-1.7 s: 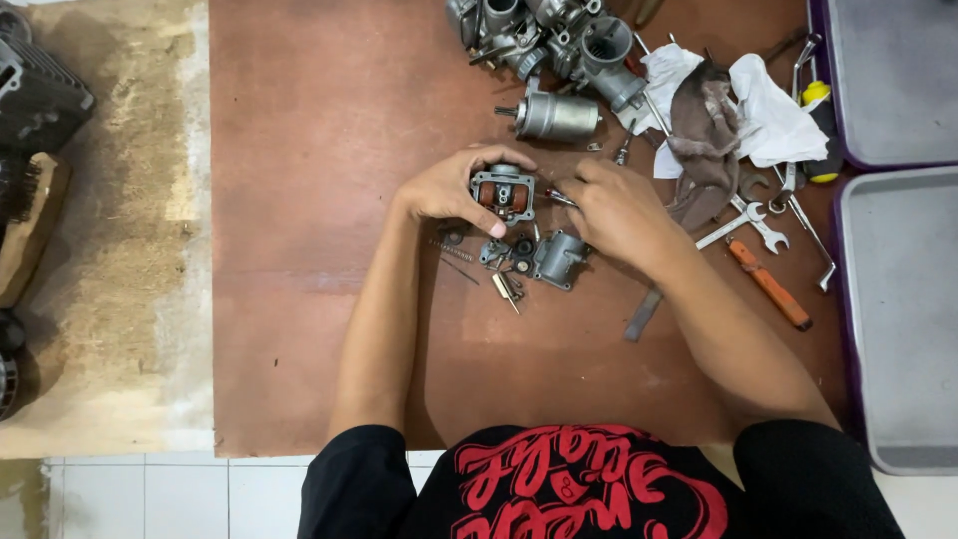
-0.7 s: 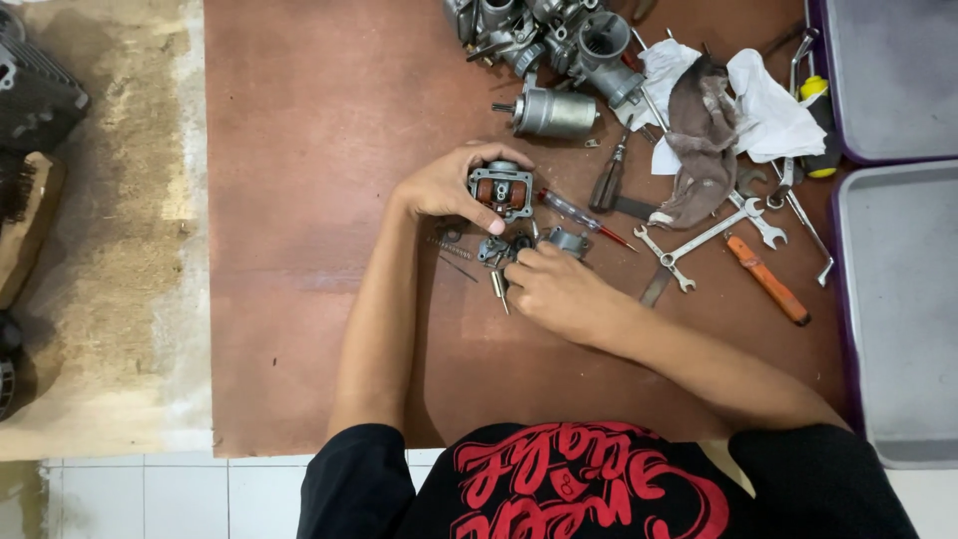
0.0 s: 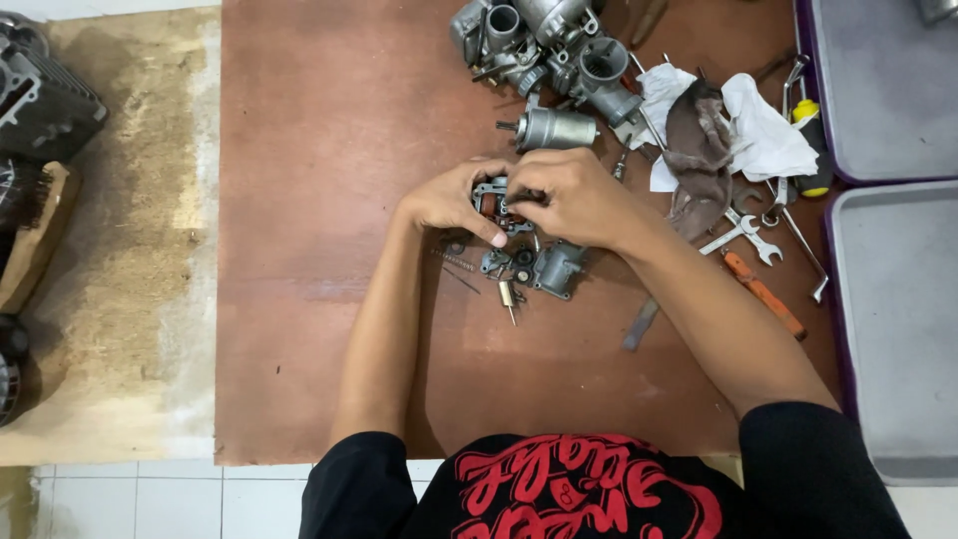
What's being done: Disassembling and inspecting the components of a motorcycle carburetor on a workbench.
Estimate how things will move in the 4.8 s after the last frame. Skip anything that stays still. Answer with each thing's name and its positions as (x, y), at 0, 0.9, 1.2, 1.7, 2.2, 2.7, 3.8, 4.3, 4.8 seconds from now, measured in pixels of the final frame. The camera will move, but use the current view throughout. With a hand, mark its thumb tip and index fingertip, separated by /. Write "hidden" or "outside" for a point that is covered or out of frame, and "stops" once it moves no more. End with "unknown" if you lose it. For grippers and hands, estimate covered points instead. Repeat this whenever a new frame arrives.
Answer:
right hand: (515, 205)/(514, 201) (516, 202)/(514, 196) (513, 205)/(509, 202) (514, 209)/(503, 204) (513, 206)/(509, 202) (514, 204)/(508, 199) (519, 204)/(506, 195) (505, 203)/(516, 192) (501, 208)/(501, 180)

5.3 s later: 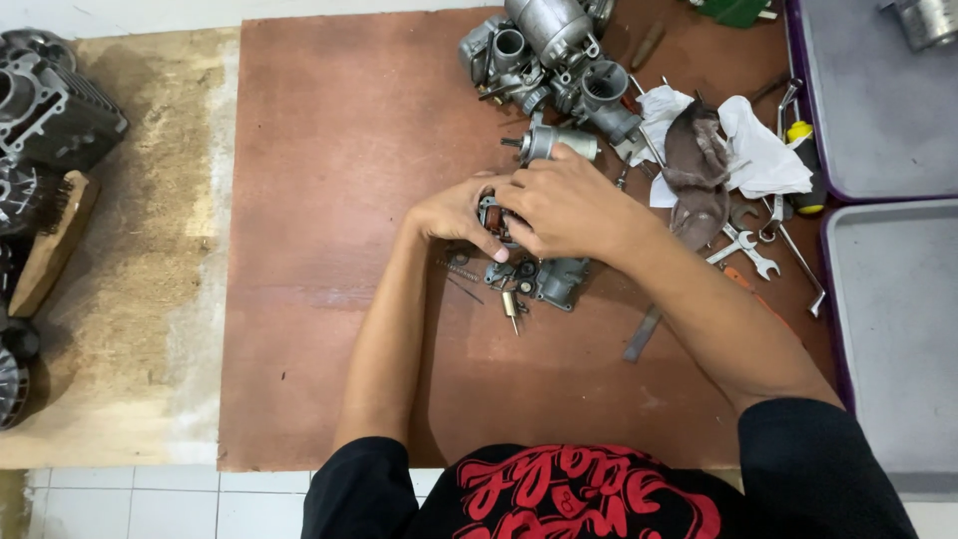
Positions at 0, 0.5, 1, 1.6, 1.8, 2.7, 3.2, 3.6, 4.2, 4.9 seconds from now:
small screwdriver with clear handle and red shaft: (594, 254) (594, 254) (594, 254) (594, 254) (594, 254) (594, 254) (594, 254) (594, 254) (579, 222) (601, 162)
left hand: (505, 266)/(535, 192) (505, 265)/(528, 205) (508, 266)/(525, 209) (510, 267)/(526, 211) (509, 265)/(524, 211) (507, 264)/(525, 207) (506, 263)/(528, 204) (508, 268)/(538, 200) stops
right hand: (507, 220)/(513, 200) (509, 219)/(513, 198) (508, 220)/(512, 199) (505, 217)/(498, 193) (507, 218)/(504, 198) (511, 215)/(501, 195) (516, 214)/(511, 194) (564, 200)/(577, 197) (566, 234)/(583, 222) (643, 152)/(659, 135)

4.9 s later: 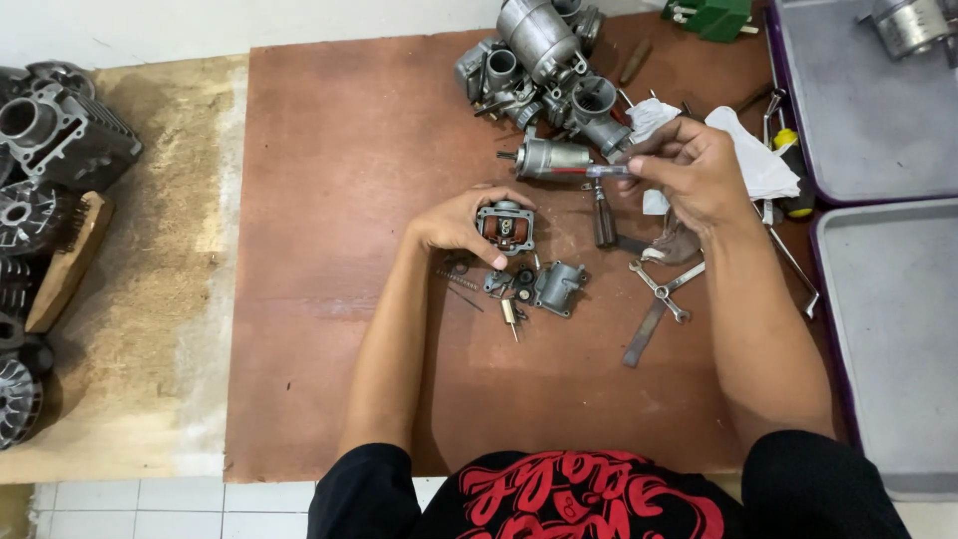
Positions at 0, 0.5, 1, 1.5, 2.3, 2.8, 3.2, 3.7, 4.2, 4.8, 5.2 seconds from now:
small screwdriver with clear handle and red shaft: (587, 171) (578, 162) (575, 176) (570, 183) (541, 205) (532, 200) (551, 187) (556, 182) (559, 178) (573, 188) (566, 190)
right hand: (631, 164)/(646, 147) (611, 179)/(608, 155) (593, 188)/(599, 163) (574, 194)/(563, 178) (541, 210)/(542, 204) (544, 195)/(537, 193) (536, 203)/(515, 201) (535, 206)/(504, 207) (526, 206)/(505, 206) (528, 209)/(515, 207) (518, 217)/(518, 213)

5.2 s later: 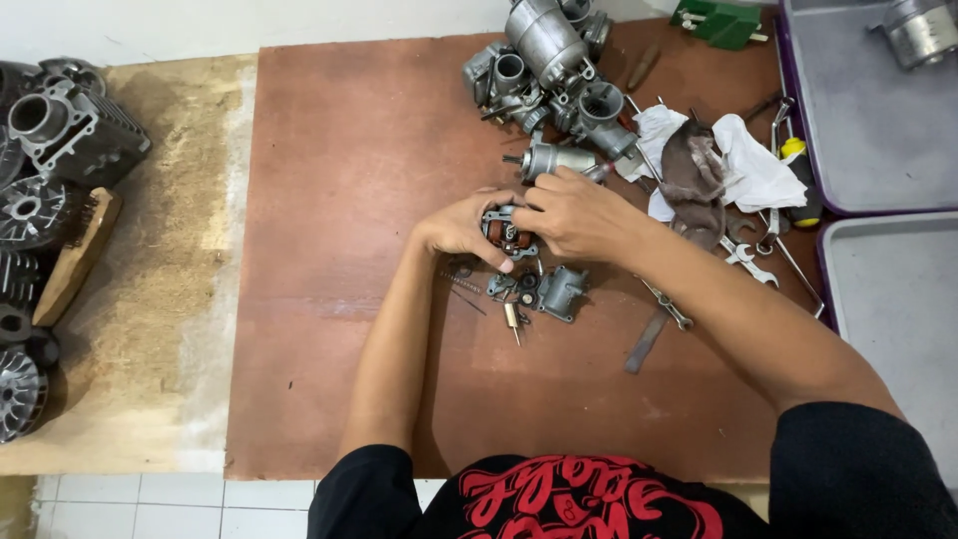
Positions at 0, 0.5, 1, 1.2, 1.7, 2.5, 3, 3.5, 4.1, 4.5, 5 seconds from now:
small screwdriver with clear handle and red shaft: (572, 193) (577, 189) (576, 195) (579, 199) (588, 203) (591, 210) (550, 220) (563, 225) (562, 225) (552, 233) (572, 234)
right hand: (523, 220)/(523, 215) (529, 223)/(522, 218) (529, 221)/(518, 218) (529, 221)/(522, 219) (534, 224)/(525, 222) (536, 228)/(529, 224) (541, 227)/(533, 210) (549, 238)/(529, 220) (545, 239)/(530, 227) (537, 238)/(509, 223) (562, 230)/(541, 220)

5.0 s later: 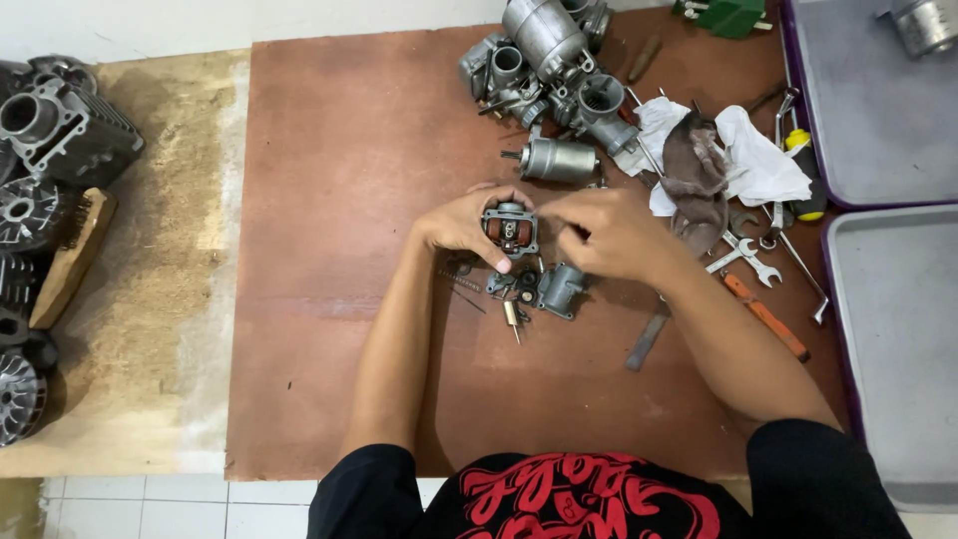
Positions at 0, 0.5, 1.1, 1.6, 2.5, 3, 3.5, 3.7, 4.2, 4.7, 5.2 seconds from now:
gray metal carburetor float bowl: (561, 290) (561, 290) (561, 290) (561, 290) (561, 290) (561, 290) (579, 277) (602, 257) (615, 220) (608, 237) (631, 489)
left hand: (514, 282)/(539, 216) (513, 281)/(547, 203) (493, 233)/(535, 187) (453, 152)/(496, 156) (449, 140)/(489, 148) stops
right hand: (565, 223)/(543, 213) (576, 228)/(574, 225) (575, 235)/(572, 220) (575, 235)/(569, 224) (623, 210)/(613, 194) (575, 298)/(584, 240) (586, 274)/(573, 250) (620, 235)/(580, 236) (653, 184)/(600, 207) (645, 210)/(598, 215) (698, 508)/(576, 468)

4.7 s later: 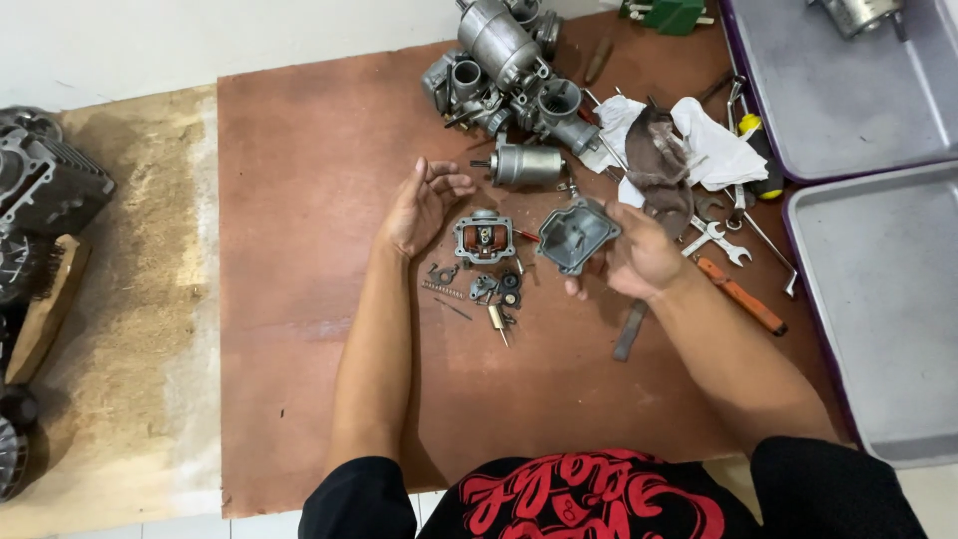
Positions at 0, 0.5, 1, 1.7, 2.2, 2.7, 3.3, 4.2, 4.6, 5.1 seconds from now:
gray metal carburetor float bowl: (576, 235) (609, 463) (548, 228) (558, 225) (560, 226) (555, 214) (543, 189) (542, 211) (557, 200) (564, 194)
right hand: (609, 207)/(566, 216) (674, 471)/(561, 453) (584, 179)/(526, 204) (613, 221)/(559, 215) (613, 220)/(552, 197) (578, 218)/(552, 204) (578, 197)/(538, 144) (561, 240)/(532, 183) (574, 228)/(557, 175) (612, 166)/(556, 190)

